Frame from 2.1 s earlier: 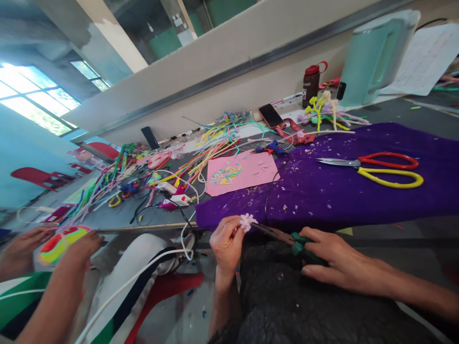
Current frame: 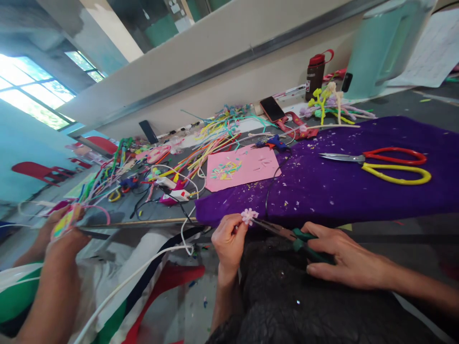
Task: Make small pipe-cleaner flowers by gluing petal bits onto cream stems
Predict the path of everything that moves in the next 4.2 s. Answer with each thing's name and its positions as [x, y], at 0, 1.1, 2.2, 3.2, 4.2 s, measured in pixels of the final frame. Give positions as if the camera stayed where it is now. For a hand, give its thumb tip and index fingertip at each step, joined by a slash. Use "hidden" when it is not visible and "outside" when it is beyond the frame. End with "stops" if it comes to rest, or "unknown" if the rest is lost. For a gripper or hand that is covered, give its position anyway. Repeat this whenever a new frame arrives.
pale pink pipe-cleaner flower with cream stem: [248, 217] [250, 217] [249, 216] [239, 216] [246, 219]
right hand: [311, 269]/[313, 267] [320, 266]/[324, 276] [312, 271]/[323, 272] [315, 287]/[302, 266] [314, 274]/[317, 270]

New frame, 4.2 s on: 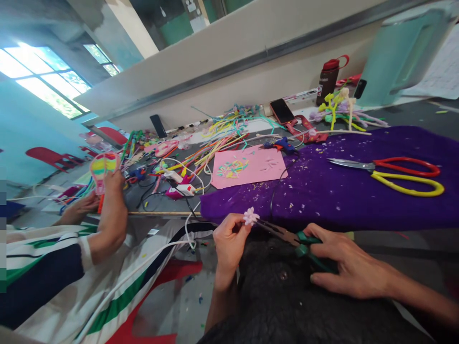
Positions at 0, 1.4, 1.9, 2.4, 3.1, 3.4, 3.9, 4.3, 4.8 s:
pale pink pipe-cleaner flower with cream stem: [250, 217] [256, 217] [252, 217] [253, 219] [255, 219] [256, 218] [256, 221] [259, 223] [262, 223]
green-handled needle-nose pliers: [298, 241] [309, 232] [305, 242] [304, 241] [304, 241] [303, 241] [303, 245] [306, 248] [308, 243]
left hand: [249, 222]/[247, 223] [257, 223]/[253, 226] [254, 223]/[250, 224] [254, 223]/[251, 224] [253, 223]/[252, 224] [253, 224]/[253, 225] [254, 225]/[254, 226] [257, 226]/[257, 227] [259, 227]/[258, 229]
right hand: [316, 277]/[320, 273] [331, 264]/[343, 264] [326, 277]/[339, 275] [326, 275]/[335, 275] [322, 272]/[335, 272] [322, 273]/[336, 272] [321, 274]/[334, 275] [331, 273]/[344, 280] [332, 275]/[345, 272]

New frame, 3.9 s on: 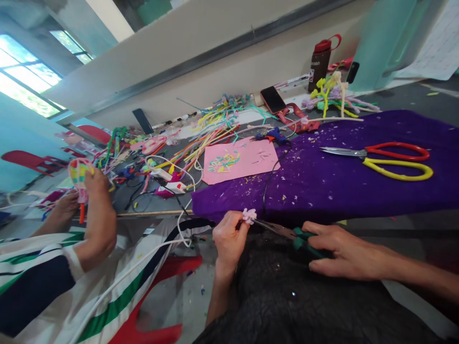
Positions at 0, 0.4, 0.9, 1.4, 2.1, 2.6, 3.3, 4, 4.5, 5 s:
pale pink pipe-cleaner flower with cream stem: [249, 216] [252, 218] [255, 217] [248, 217] [252, 217] [253, 216] [235, 224] [239, 220] [244, 220] [246, 219]
right hand: [313, 265]/[326, 265] [323, 265]/[335, 270] [323, 265]/[336, 261] [325, 268]/[335, 264] [324, 268]/[334, 265] [323, 263]/[340, 265] [320, 269]/[328, 269] unknown

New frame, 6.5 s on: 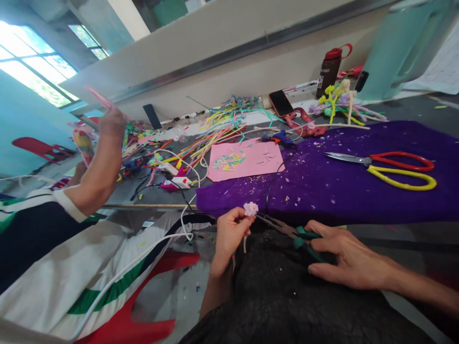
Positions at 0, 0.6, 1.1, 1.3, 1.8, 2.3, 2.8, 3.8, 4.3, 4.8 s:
green-handled needle-nose pliers: [296, 235] [296, 233] [295, 233] [295, 233] [297, 231] [302, 228] [302, 227] [293, 234] [296, 232] [295, 228]
right hand: [313, 266]/[321, 267] [313, 265]/[318, 265] [311, 264]/[317, 266] [310, 263]/[317, 265] [312, 258]/[325, 262] [317, 252]/[341, 255] [320, 258]/[340, 258] [310, 262]/[329, 264] [314, 251]/[329, 267] [311, 253]/[331, 258]

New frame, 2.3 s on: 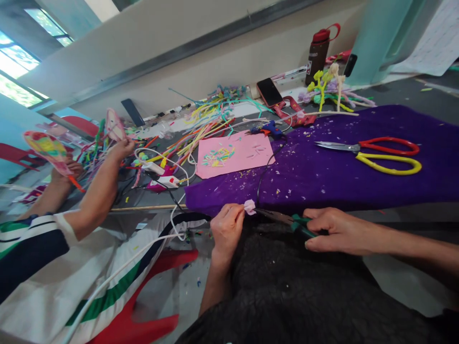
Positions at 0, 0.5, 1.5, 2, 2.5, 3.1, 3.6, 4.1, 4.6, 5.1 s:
pale pink pipe-cleaner flower with cream stem: [250, 207] [237, 207] [245, 207] [246, 206] [245, 204] [233, 206] [239, 207] [232, 205] [240, 208] [243, 209]
green-handled needle-nose pliers: [293, 222] [292, 221] [284, 229] [287, 227] [286, 223] [286, 228] [287, 217] [289, 223] stops
left hand: [243, 211]/[246, 210] [242, 213]/[239, 216] [242, 216]/[243, 218] [242, 212]/[244, 214] [242, 211]/[244, 213] [238, 212]/[239, 216] [239, 216]/[245, 216] [233, 211]/[244, 211] [241, 215]/[248, 225] [242, 217]/[247, 228]
right hand: [308, 245]/[331, 247] [311, 251]/[330, 249] [301, 255]/[320, 256] [304, 245]/[320, 259] [301, 248]/[321, 250] [303, 257]/[314, 262] [302, 248]/[310, 248] [306, 256]/[314, 254] [308, 260]/[316, 257] [309, 259]/[315, 257]

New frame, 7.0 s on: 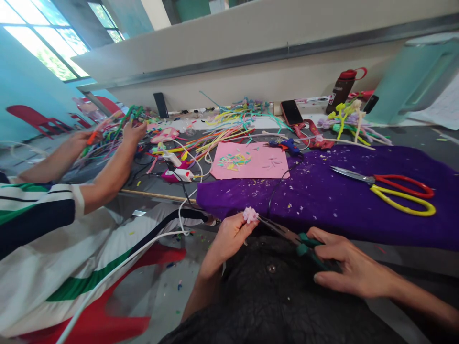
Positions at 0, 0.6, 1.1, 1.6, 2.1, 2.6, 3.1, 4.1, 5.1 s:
pale pink pipe-cleaner flower with cream stem: [250, 215] [251, 216] [255, 216] [253, 214] [232, 210] [233, 206] [245, 194] [233, 204] [240, 207]
green-handled needle-nose pliers: [299, 241] [300, 241] [303, 235] [300, 226] [309, 233] [255, 210] [266, 199] [301, 242] [294, 237]
left hand: [255, 222]/[252, 233] [257, 223]/[256, 230] [256, 222]/[254, 229] [254, 220]/[254, 225] [242, 216]/[251, 215] [244, 212]/[254, 212] [255, 208]/[255, 203] [237, 208]/[241, 208] [242, 212]/[245, 212]
right hand: [317, 276]/[331, 277] [318, 272]/[331, 276] [325, 265]/[340, 268] [321, 255]/[337, 253] [338, 269]/[339, 261] [256, 233]/[252, 233] [260, 226]/[257, 225] [314, 275]/[310, 278] [310, 276]/[314, 275]

